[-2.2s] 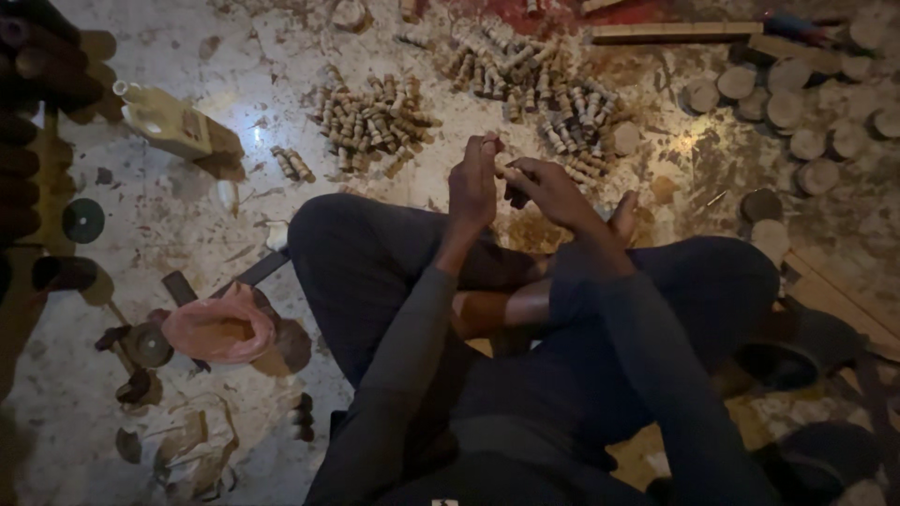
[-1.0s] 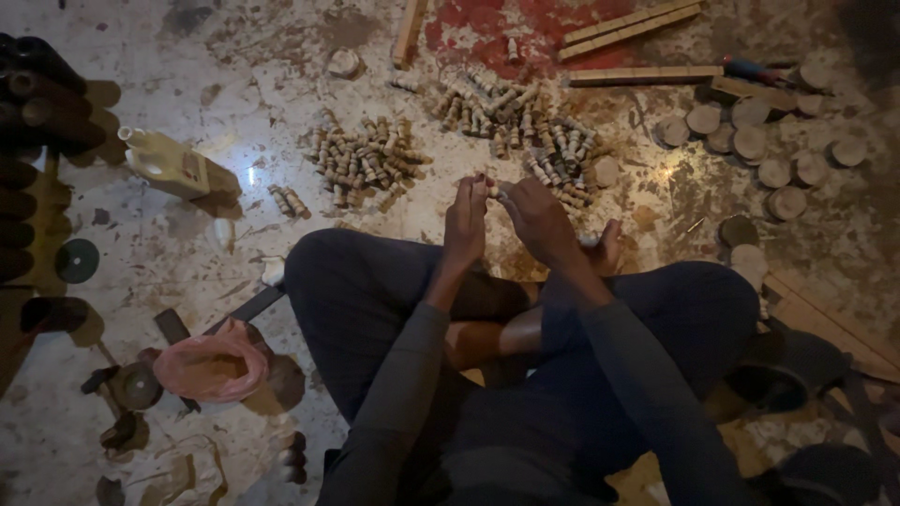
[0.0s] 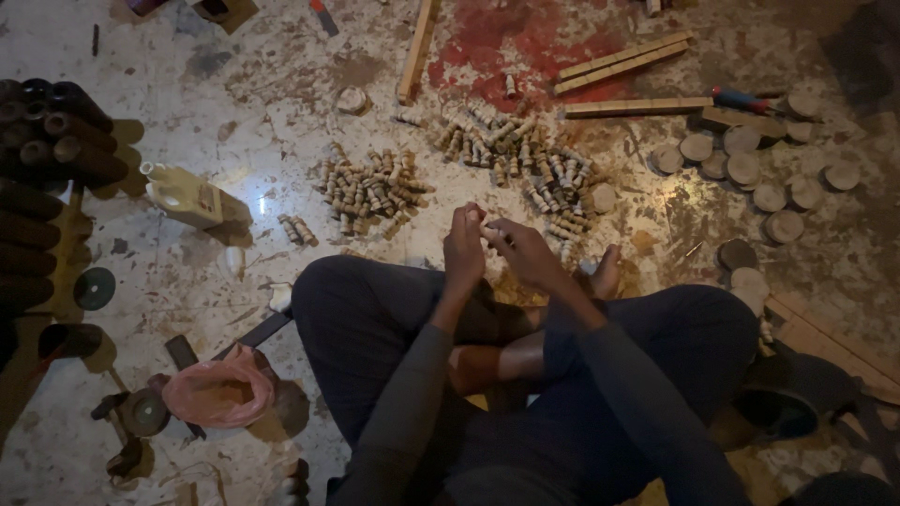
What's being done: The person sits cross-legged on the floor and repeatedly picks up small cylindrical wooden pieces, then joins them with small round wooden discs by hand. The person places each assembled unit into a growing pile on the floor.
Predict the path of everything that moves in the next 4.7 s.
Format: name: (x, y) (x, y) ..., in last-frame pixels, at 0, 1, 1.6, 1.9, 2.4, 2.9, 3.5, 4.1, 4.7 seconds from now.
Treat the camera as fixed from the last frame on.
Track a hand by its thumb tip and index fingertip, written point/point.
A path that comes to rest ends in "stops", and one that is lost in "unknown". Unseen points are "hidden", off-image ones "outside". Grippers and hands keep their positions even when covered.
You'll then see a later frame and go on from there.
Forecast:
small reddish sandpaper piece: (477, 212) (480, 213) (483, 217) (484, 215) (466, 213) (477, 214) (472, 222) (487, 222) (485, 229)
left hand: (473, 212)/(480, 209) (478, 211)/(484, 210) (485, 221)/(485, 219) (482, 220)/(486, 220) (452, 208)/(477, 212) (470, 211)/(483, 215) (456, 215)/(479, 211) (487, 228)/(485, 216) (481, 225)/(489, 229)
right hand: (490, 237)/(489, 232) (493, 232)/(492, 222) (494, 237)/(493, 227) (498, 241)/(495, 234) (497, 226)/(497, 214) (492, 237)/(497, 230) (500, 221)/(496, 216) (490, 237)/(491, 233) (497, 250)/(495, 239)

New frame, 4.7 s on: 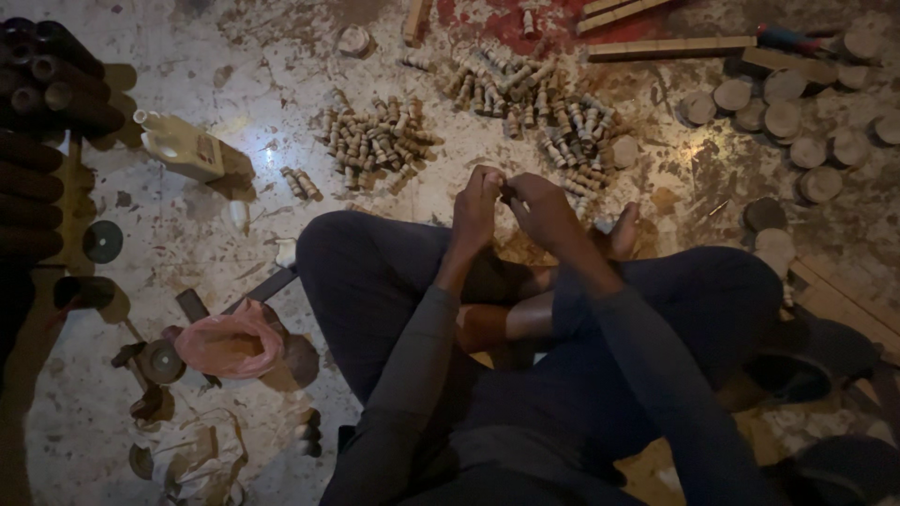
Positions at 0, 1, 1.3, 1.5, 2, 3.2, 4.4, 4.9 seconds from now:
small reddish sandpaper piece: (496, 179) (465, 173) (470, 172) (473, 171) (480, 169) (474, 159) (500, 164) (486, 157)
small turned wooden spindle: hidden hidden hidden hidden hidden (526, 159) (512, 177) (502, 172)
left hand: (492, 174)/(501, 179) (469, 173)/(468, 173) (391, 135)/(390, 127) (442, 152)/(439, 142) (487, 176)/(477, 172) (471, 161)/(478, 150) (494, 166)/(500, 161) (482, 160)/(490, 154)
right hand: (509, 201)/(507, 189) (500, 207)/(502, 185) (503, 204)/(511, 183) (533, 165)/(545, 143) (544, 161)/(548, 139) (514, 168)/(521, 158) (514, 166)/(505, 189) (510, 172)/(497, 182)

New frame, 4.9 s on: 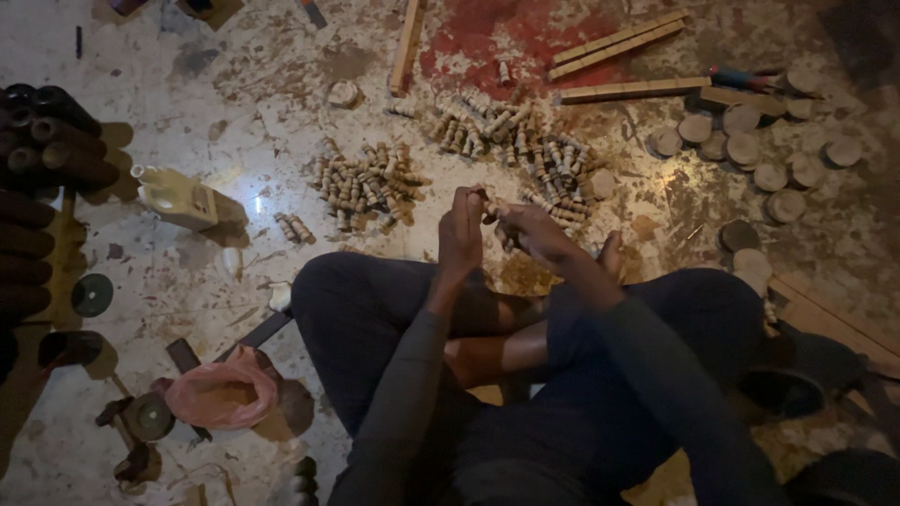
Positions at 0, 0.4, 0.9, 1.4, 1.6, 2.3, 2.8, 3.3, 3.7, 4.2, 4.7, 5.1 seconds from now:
small turned wooden spindle: (494, 209) (491, 216) (487, 222) (491, 215) (491, 214) (491, 216) (491, 220) (493, 225) (483, 225) (512, 189) (492, 205) (503, 206)
left hand: (474, 199)/(481, 193) (472, 197)/(482, 201) (465, 197)/(474, 194) (466, 196)/(480, 203) (472, 197)/(479, 198) (473, 194)/(481, 195) (475, 197)/(483, 192) (478, 201)/(485, 202) (466, 190)/(480, 203) (455, 189)/(476, 199) (471, 192)/(481, 186) (489, 196)/(497, 186)
right hand: (502, 209)/(489, 219) (496, 221)/(495, 228) (489, 225)/(488, 226) (493, 223)/(494, 215) (495, 217)/(491, 233) (493, 221)/(492, 226) (490, 222)/(492, 229) (495, 237)/(495, 231) (493, 238)/(492, 229) (503, 198)/(509, 189) (496, 214)/(505, 216) (506, 196)/(504, 218)

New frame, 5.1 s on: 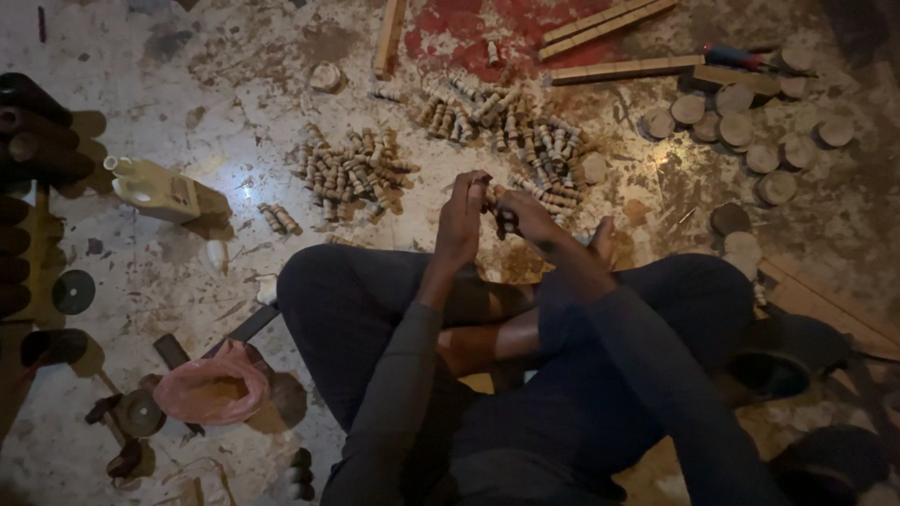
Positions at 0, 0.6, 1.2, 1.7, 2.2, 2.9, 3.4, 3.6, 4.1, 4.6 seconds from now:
small reddish sandpaper piece: (480, 180) (465, 186) (471, 186) (471, 178) (467, 176) (467, 178) (475, 179) (468, 183) (461, 189) (460, 194)
small turned wooden spindle: (492, 194) (478, 205) (483, 208) (483, 195) (491, 178) (483, 180) (491, 191) (484, 199) (478, 198) (479, 206)
left hand: (477, 185)/(485, 174) (460, 182)/(478, 187) (466, 188)/(474, 182) (464, 183)/(475, 175) (457, 175)/(472, 164) (459, 179)/(476, 182) (468, 184)/(476, 178) (464, 182)/(478, 191) (455, 185)/(473, 192) (454, 183)/(471, 196)
right hand: (495, 184)/(493, 207) (480, 215)/(488, 210) (491, 200)/(495, 223) (487, 199)/(491, 200) (509, 176)/(500, 201) (495, 188)/(501, 199) (495, 189)/(490, 208) (487, 209)/(496, 204) stops

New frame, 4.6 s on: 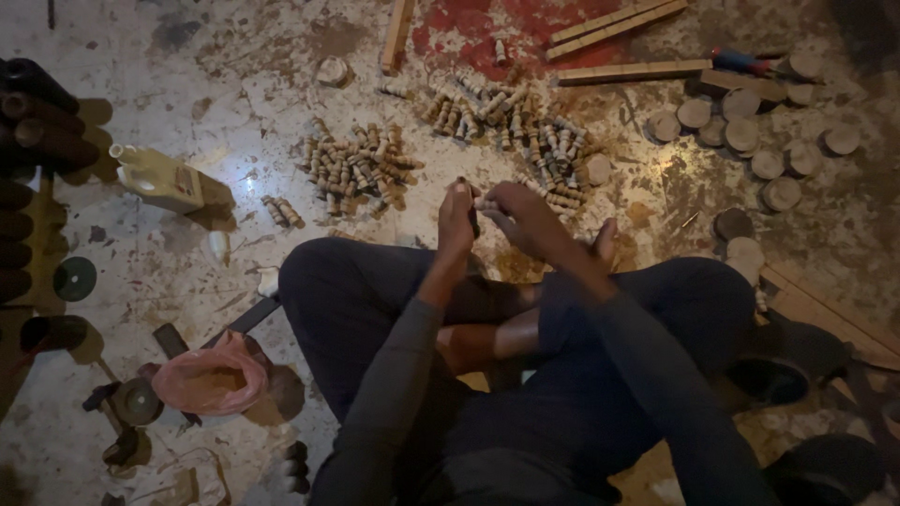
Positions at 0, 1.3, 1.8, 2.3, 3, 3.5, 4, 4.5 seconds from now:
small reddish sandpaper piece: (465, 191) (454, 185) (468, 188) (484, 185) (478, 182) (468, 188) (472, 183) (475, 180)
small turned wooden spindle: (484, 204) (493, 181) (499, 191) (505, 181) (492, 196) (485, 211) stops
left hand: (460, 180)/(476, 194) (448, 180)/(467, 185) (468, 183)/(479, 176) (484, 190)/(487, 176) (479, 187)/(485, 184) (470, 187)/(471, 179) (468, 187)/(480, 190) (467, 184)/(482, 194)
right hand: (488, 210)/(491, 205) (494, 193)/(493, 181) (494, 200)/(506, 188) (502, 189)/(502, 185) (500, 191)/(497, 210) (482, 215)/(490, 213) (484, 213)/(484, 211) (484, 208)/(481, 226)

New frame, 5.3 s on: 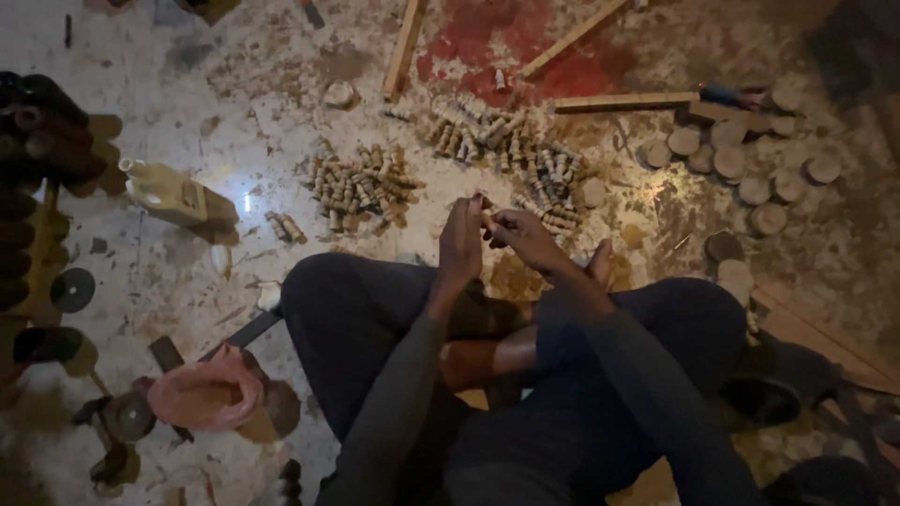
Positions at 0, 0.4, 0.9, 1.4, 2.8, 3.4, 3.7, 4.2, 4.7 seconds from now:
small reddish sandpaper piece: (480, 201) (481, 201) (478, 207) (480, 212) (471, 205) (472, 206) (470, 205) (465, 214) (467, 215)
small turned wooden spindle: (489, 219) (489, 215) (491, 220) (491, 226) (488, 223) (486, 224) (483, 223) (477, 234) (484, 227)
left hand: (474, 205)/(485, 209) (476, 208)/(481, 198) (479, 211)/(477, 203) (484, 214)/(480, 212) (471, 204)/(479, 208) (473, 206)/(481, 208) (471, 208)/(473, 208) stops
right hand: (489, 225)/(485, 231) (493, 226)/(492, 221) (494, 229)/(493, 223) (495, 236)/(497, 231) (488, 229)/(490, 227) (491, 230)/(487, 225) (485, 235)/(483, 219) (478, 242)/(476, 242) (486, 233)/(485, 231)

